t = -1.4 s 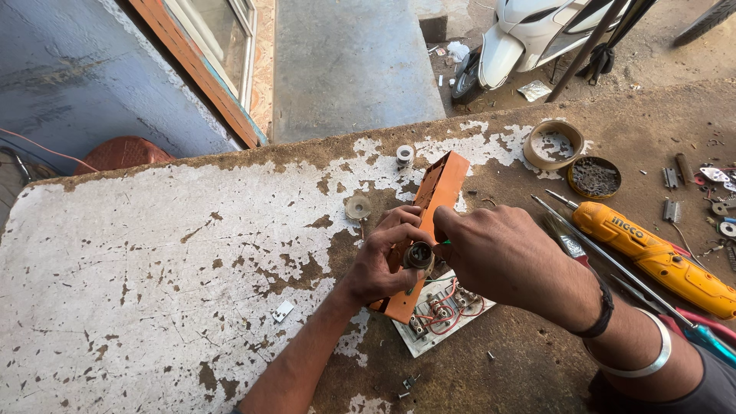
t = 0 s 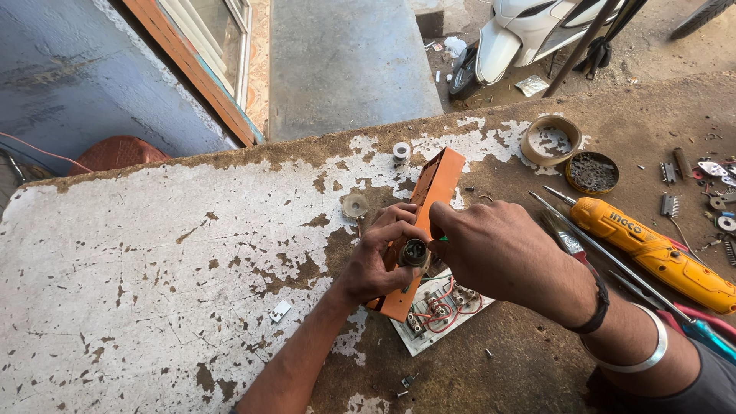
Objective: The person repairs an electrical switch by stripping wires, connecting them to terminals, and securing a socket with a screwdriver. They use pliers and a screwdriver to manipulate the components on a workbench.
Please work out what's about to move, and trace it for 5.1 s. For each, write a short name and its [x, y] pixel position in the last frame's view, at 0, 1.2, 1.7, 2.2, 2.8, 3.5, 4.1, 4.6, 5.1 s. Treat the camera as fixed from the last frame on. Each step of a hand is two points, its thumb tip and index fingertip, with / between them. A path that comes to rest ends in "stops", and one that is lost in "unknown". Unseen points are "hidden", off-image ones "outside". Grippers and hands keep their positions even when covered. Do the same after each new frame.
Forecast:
right hand: [439, 248]/[447, 232] [446, 247]/[453, 239] [452, 256]/[452, 241] [436, 254]/[451, 237] [428, 251]/[437, 240] [431, 253]/[453, 240] [430, 261]/[450, 237] [437, 250]/[465, 251] [435, 258]/[456, 244]

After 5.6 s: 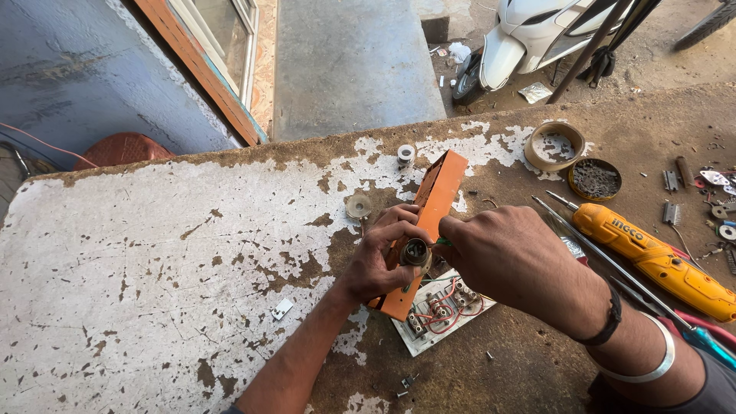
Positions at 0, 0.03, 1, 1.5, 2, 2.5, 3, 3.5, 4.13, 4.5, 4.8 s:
right hand: [441, 253]/[461, 247] [441, 252]/[461, 247] [440, 256]/[455, 248] [439, 255]/[455, 248] [443, 257]/[452, 248] [445, 259]/[450, 247] [446, 257]/[451, 244] [446, 256]/[450, 244] [441, 249]/[457, 239] [440, 249]/[445, 237] [452, 250]/[456, 242]

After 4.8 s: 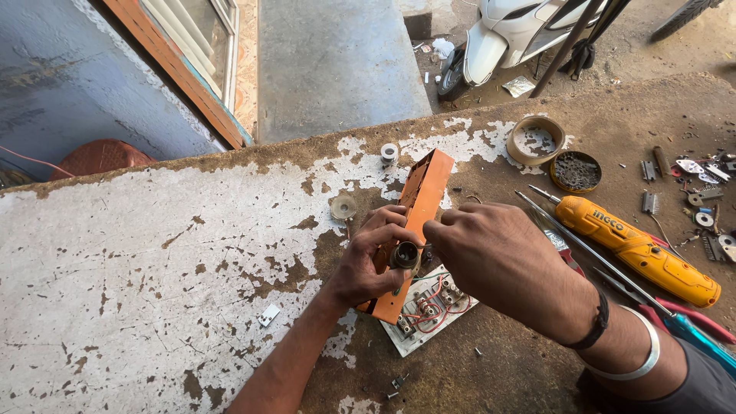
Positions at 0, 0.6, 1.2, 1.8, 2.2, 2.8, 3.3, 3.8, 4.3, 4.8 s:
right hand: [438, 250]/[442, 241] [431, 256]/[437, 245] [428, 255]/[427, 241] [433, 253]/[437, 243] [432, 253]/[432, 242] [443, 260]/[432, 245] [433, 254]/[444, 253] [429, 242]/[444, 246] [428, 245]/[435, 238] [414, 236]/[435, 235]

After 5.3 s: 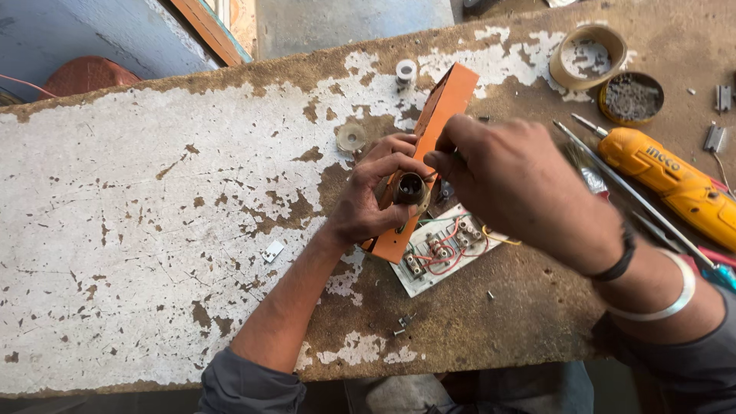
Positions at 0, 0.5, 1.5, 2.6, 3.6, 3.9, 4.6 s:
brass bulb socket: [411, 190] [411, 193] [412, 195] [414, 194] [410, 193] [396, 188] [394, 185]
green-handled screwdriver: [446, 161] [534, 152] [468, 234] [445, 244] [442, 253] [431, 250] [436, 238]
left hand: [412, 211]/[426, 180] [408, 214]/[425, 184] [406, 216]/[423, 184] [407, 216]/[423, 185] [410, 218]/[421, 187] [402, 208]/[414, 182] [395, 206]/[411, 178]
right hand: [437, 158]/[458, 162] [504, 170]/[499, 149] [464, 256]/[452, 228] [455, 256]/[430, 219] [445, 258]/[423, 240] [439, 258]/[421, 241] [438, 250]/[429, 231]

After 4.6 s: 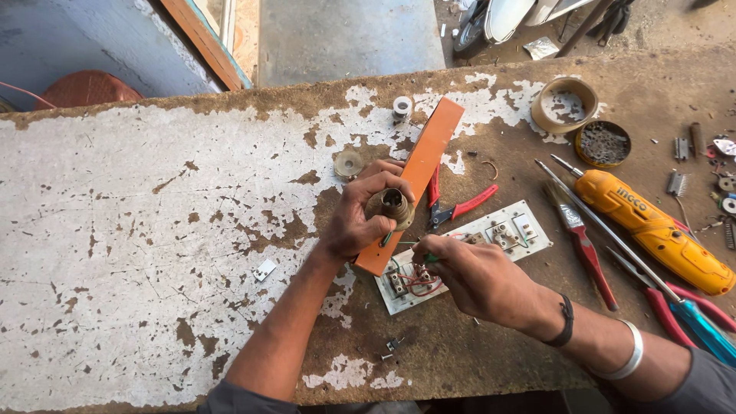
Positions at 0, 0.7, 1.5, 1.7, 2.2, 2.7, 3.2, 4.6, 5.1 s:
brass bulb socket: [391, 207] [394, 206] [401, 211] [403, 210] [400, 209] [399, 210] [404, 212] stops
green-handled screwdriver: [429, 259] [439, 253] [410, 284] [411, 284] [399, 289] [397, 288] [404, 283] [396, 305] [402, 308]
white wired switch panel: [462, 256] [462, 256] [462, 256] [462, 256] [462, 256] [460, 269] [451, 275] stops
right hand: [431, 271]/[423, 251] [440, 264]/[434, 226] [416, 292]/[399, 271] [417, 292]/[397, 271] [404, 295]/[377, 273] [401, 289]/[395, 279] [397, 289]/[397, 273] [411, 316]/[381, 294] [396, 315]/[393, 297]

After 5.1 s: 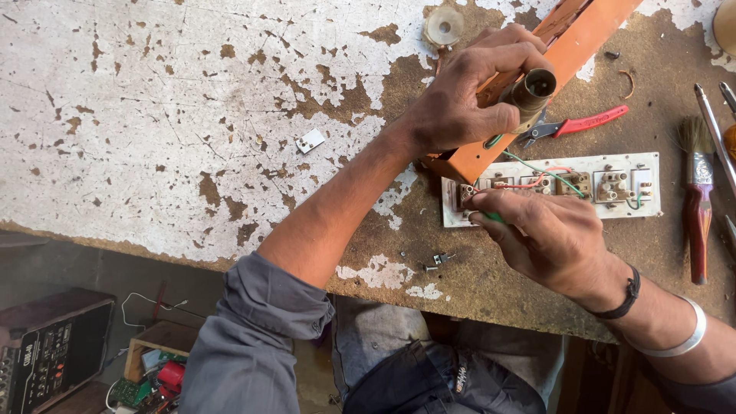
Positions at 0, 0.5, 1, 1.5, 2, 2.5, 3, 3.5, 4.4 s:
orange switch box: [538, 71] [541, 71] [546, 74] [548, 70] [573, 59] [563, 61] [568, 60] [565, 68] [531, 85]
green-handled screwdriver: [491, 215] [504, 202] [575, 182] [554, 180] [567, 173] [566, 181] [548, 180] [550, 192] [553, 184]
left hand: [514, 120]/[535, 91] [517, 123]/[535, 92] [525, 123]/[541, 89] [517, 120]/[538, 85] [528, 109]/[562, 78] [512, 111]/[545, 82] [521, 115]/[552, 80] [521, 120]/[547, 87] [509, 128]/[534, 91]
right hand: [477, 221]/[488, 200] [482, 211]/[498, 179] [553, 185]/[572, 146] [536, 191]/[548, 159] [560, 193]/[558, 149] [561, 203]/[545, 152] [539, 195]/[535, 175] [539, 204]/[535, 164] [543, 195]/[522, 174]

